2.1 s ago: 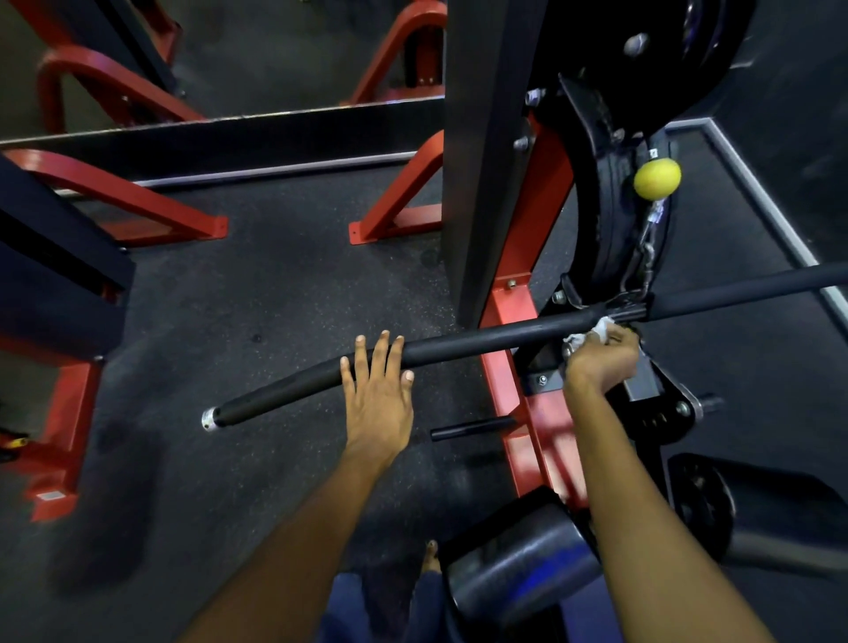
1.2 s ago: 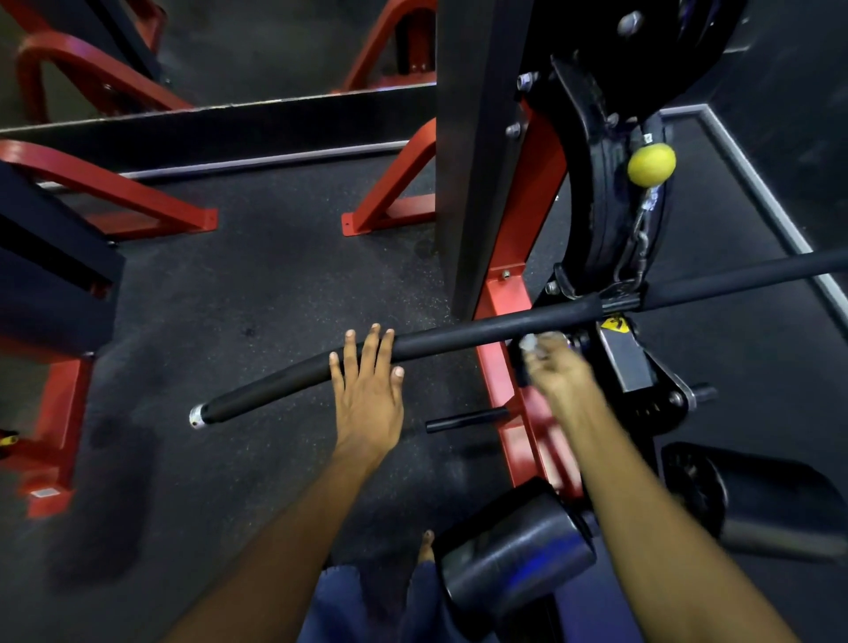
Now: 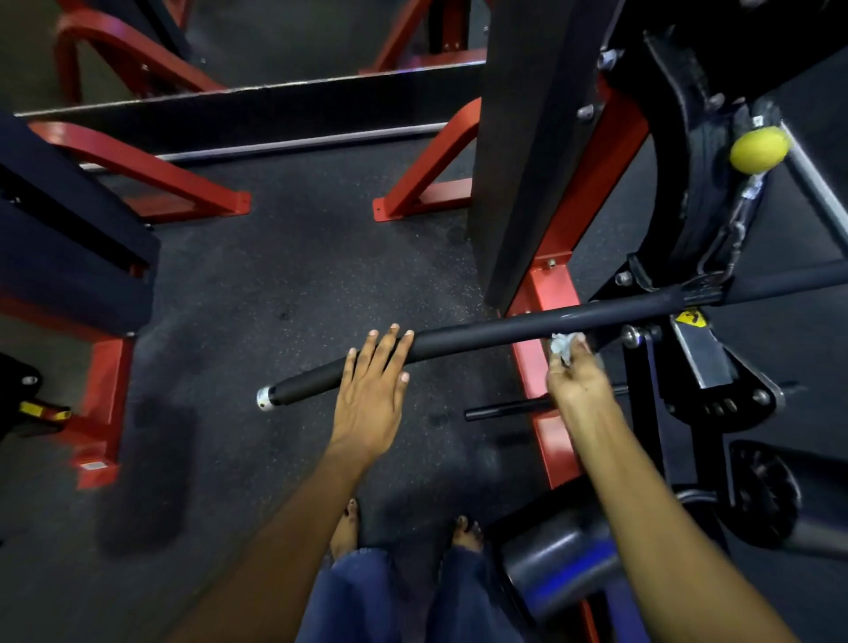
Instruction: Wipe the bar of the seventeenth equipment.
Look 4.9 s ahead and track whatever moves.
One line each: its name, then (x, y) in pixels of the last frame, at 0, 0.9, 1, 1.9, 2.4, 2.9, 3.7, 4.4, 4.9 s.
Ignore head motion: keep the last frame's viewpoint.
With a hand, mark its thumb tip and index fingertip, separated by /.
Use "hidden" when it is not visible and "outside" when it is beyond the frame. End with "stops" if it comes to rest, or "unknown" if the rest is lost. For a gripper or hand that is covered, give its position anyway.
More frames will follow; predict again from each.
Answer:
small crumpled white wipe: (563, 346) (444, 365) (399, 372) (392, 336) (473, 318) (534, 307) (536, 309) (607, 295) (525, 306)
left hand: (399, 368)/(400, 328) (343, 386)/(341, 346) (329, 386)/(327, 348) (342, 376)/(332, 340) (423, 354)/(398, 318) (456, 350)/(424, 311) (501, 348)/(477, 306) (467, 351)/(435, 311) (444, 355)/(412, 316)
right hand: (564, 337)/(569, 333) (414, 373)/(439, 359) (389, 377)/(406, 362) (413, 356)/(406, 334) (488, 343)/(479, 328) (576, 330)/(559, 313) (582, 335)/(566, 311) (615, 321)/(602, 305) (532, 337)/(519, 325)

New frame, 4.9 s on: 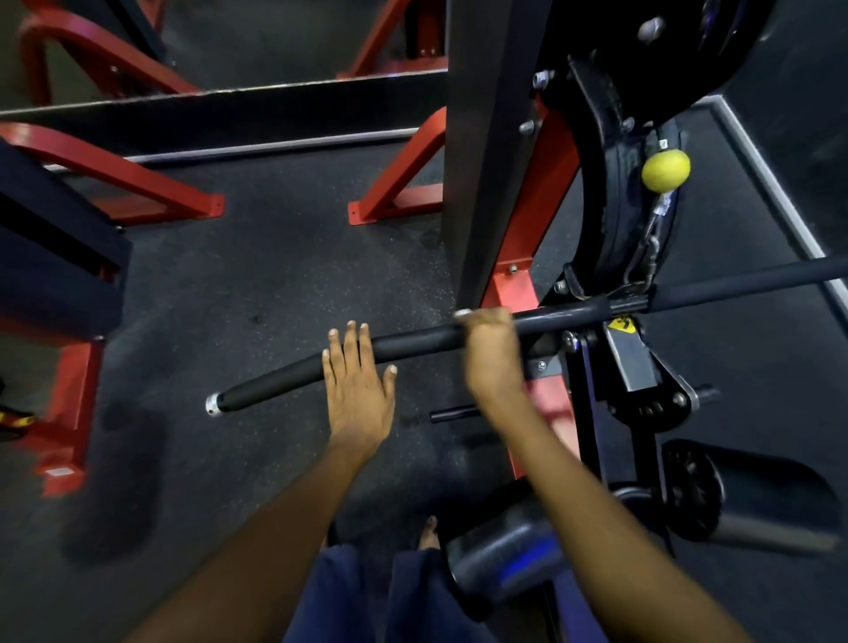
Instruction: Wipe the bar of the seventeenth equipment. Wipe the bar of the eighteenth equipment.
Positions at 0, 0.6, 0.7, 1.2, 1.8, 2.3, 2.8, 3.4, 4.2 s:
small crumpled white wipe: (462, 314) (391, 331) (407, 342) (695, 420) hidden hidden hidden hidden hidden
left hand: (384, 362)/(354, 324) (373, 371)/(348, 331) (379, 372)/(353, 331) (514, 377)/(529, 322) unknown
right hand: (468, 345)/(458, 332) (408, 351)/(397, 342) (428, 353)/(413, 343) (707, 467)/(716, 454) unknown

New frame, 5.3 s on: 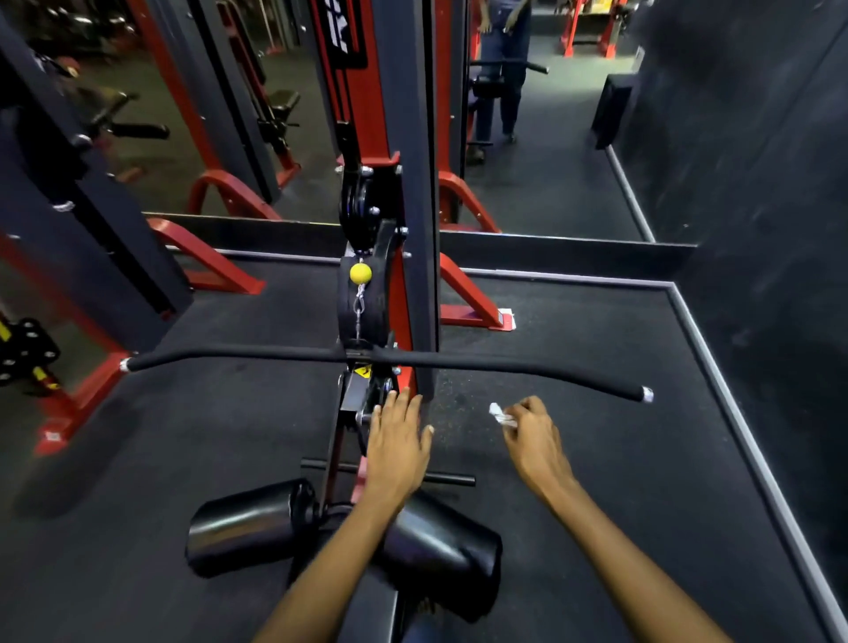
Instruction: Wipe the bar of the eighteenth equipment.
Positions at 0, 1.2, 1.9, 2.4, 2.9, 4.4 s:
small crumpled white wipe: (501, 415) (465, 351) (419, 349) (471, 353) (510, 357) (506, 357)
left hand: (426, 418)/(416, 387) (384, 349)/(389, 328) (377, 344)/(363, 317) (374, 343)/(366, 316) (374, 343)/(367, 316) (389, 340)/(377, 311)
right hand: (514, 423)/(510, 422) (465, 366)/(461, 363) (434, 367)/(432, 351) (473, 366)/(469, 359) (505, 366)/(507, 362) (505, 360)/(505, 361)

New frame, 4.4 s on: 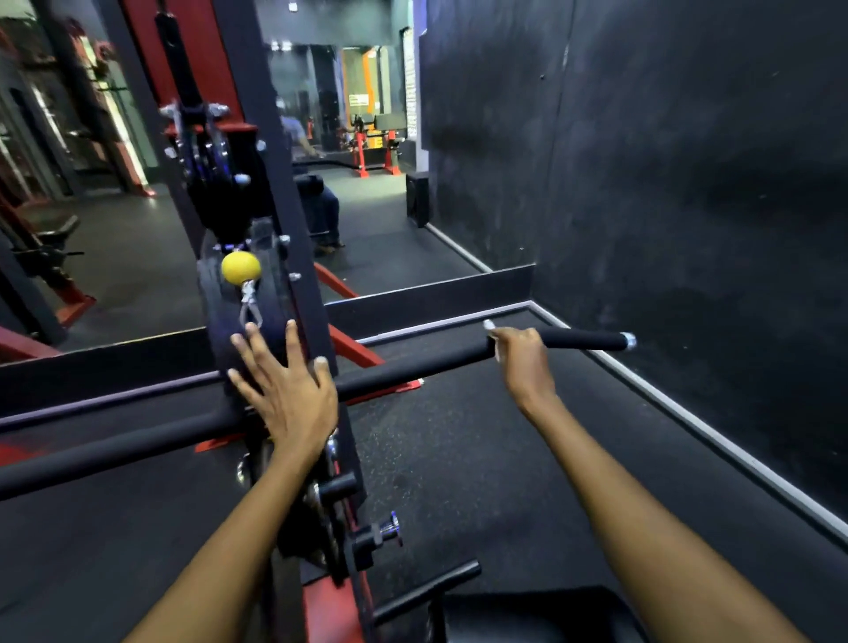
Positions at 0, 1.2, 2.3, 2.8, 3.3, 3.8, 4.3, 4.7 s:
small crumpled white wipe: (490, 329) (513, 331) (573, 373) (593, 346) (579, 352) (575, 328) (578, 340) (614, 351)
left hand: (321, 361)/(288, 321) (489, 353)/(475, 347) (523, 387)/(537, 364) (530, 370)/(546, 344) (530, 366)/(546, 341) (530, 348)/(545, 320) (529, 359)/(544, 333) (528, 363)/(544, 338)
right hand: (494, 329)/(488, 338) (529, 341)/(517, 329) (584, 385)/(579, 374) (606, 367)/(598, 350) (578, 381)/(572, 368) (576, 348)/(569, 334) (604, 360)/(595, 347) (622, 365)/(614, 356)

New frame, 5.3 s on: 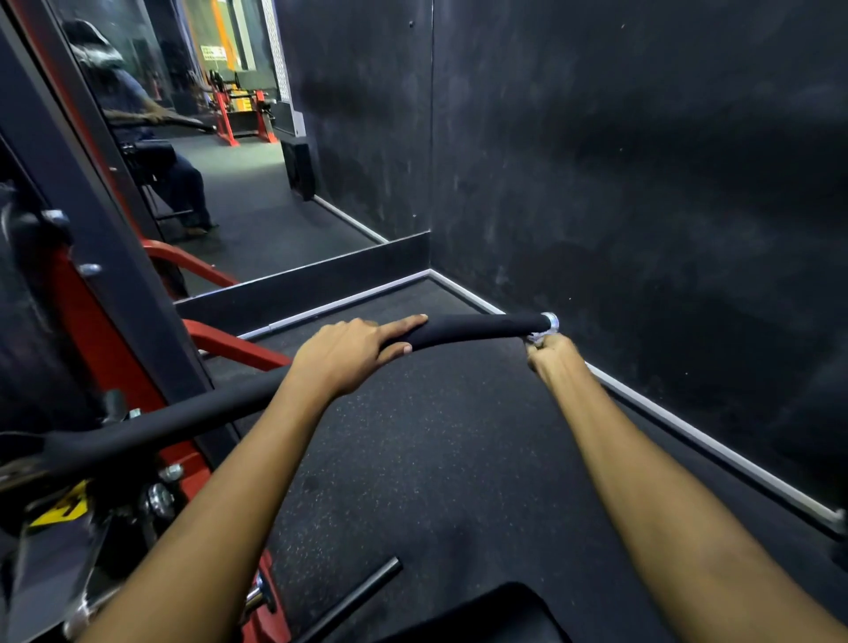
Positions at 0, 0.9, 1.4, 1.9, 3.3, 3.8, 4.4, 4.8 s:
small crumpled white wipe: (539, 337) (441, 344) (474, 313) (431, 326) (423, 354) (478, 336) (357, 379) (363, 361)
left hand: (411, 340)/(427, 306) (350, 364)/(363, 319) (350, 361)/(358, 318) (348, 359)/(356, 316) (350, 361)/(359, 317) (265, 379)/(256, 355) (243, 382)/(241, 368) (127, 360)/(76, 311)
right hand: (516, 338)/(526, 332) (465, 356)/(463, 343) (466, 321)/(461, 310) (435, 337)/(427, 335) (447, 357)/(434, 352) (475, 357)/(475, 341) (377, 381)/(374, 366) (369, 364)/(372, 355)

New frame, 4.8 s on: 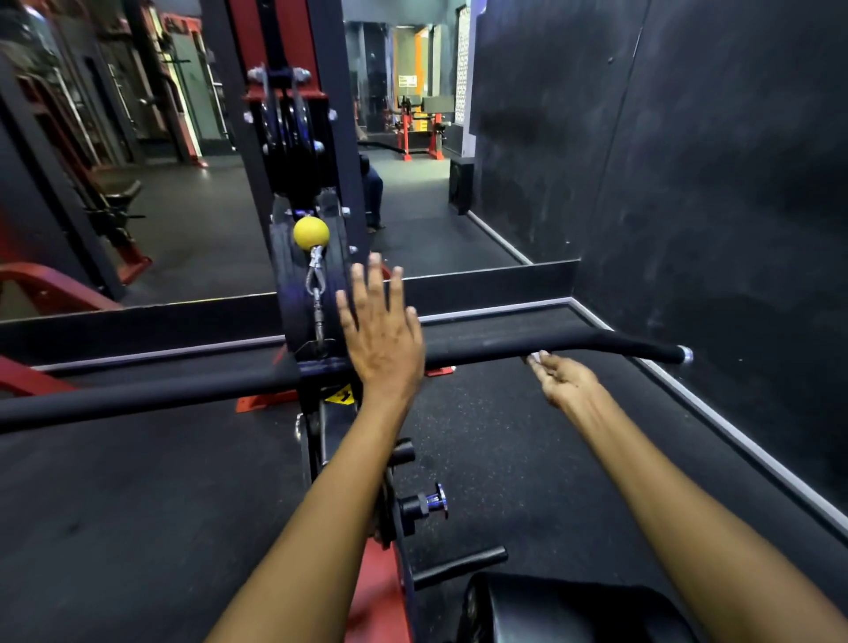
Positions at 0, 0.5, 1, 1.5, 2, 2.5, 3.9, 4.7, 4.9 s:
small crumpled white wipe: (537, 358) (527, 356) (434, 380) (439, 358) (514, 337) (498, 341) (413, 345) (617, 388) (636, 402)
left hand: (399, 313)/(379, 276) (363, 330)/(328, 293) (360, 327)/(329, 291) (338, 327)/(306, 293) (338, 331)/(305, 295) (341, 330)/(305, 294) (343, 332)/(309, 296) (510, 367)/(498, 351) (567, 397)/(556, 379)
right hand: (540, 361)/(547, 354) (508, 364)/(506, 360) (421, 386)/(427, 378) (438, 367)/(433, 355) (488, 339)/(496, 346) (495, 367)/(487, 348) (427, 362)/(420, 363) (634, 392)/(633, 389) (657, 405)/(651, 403)

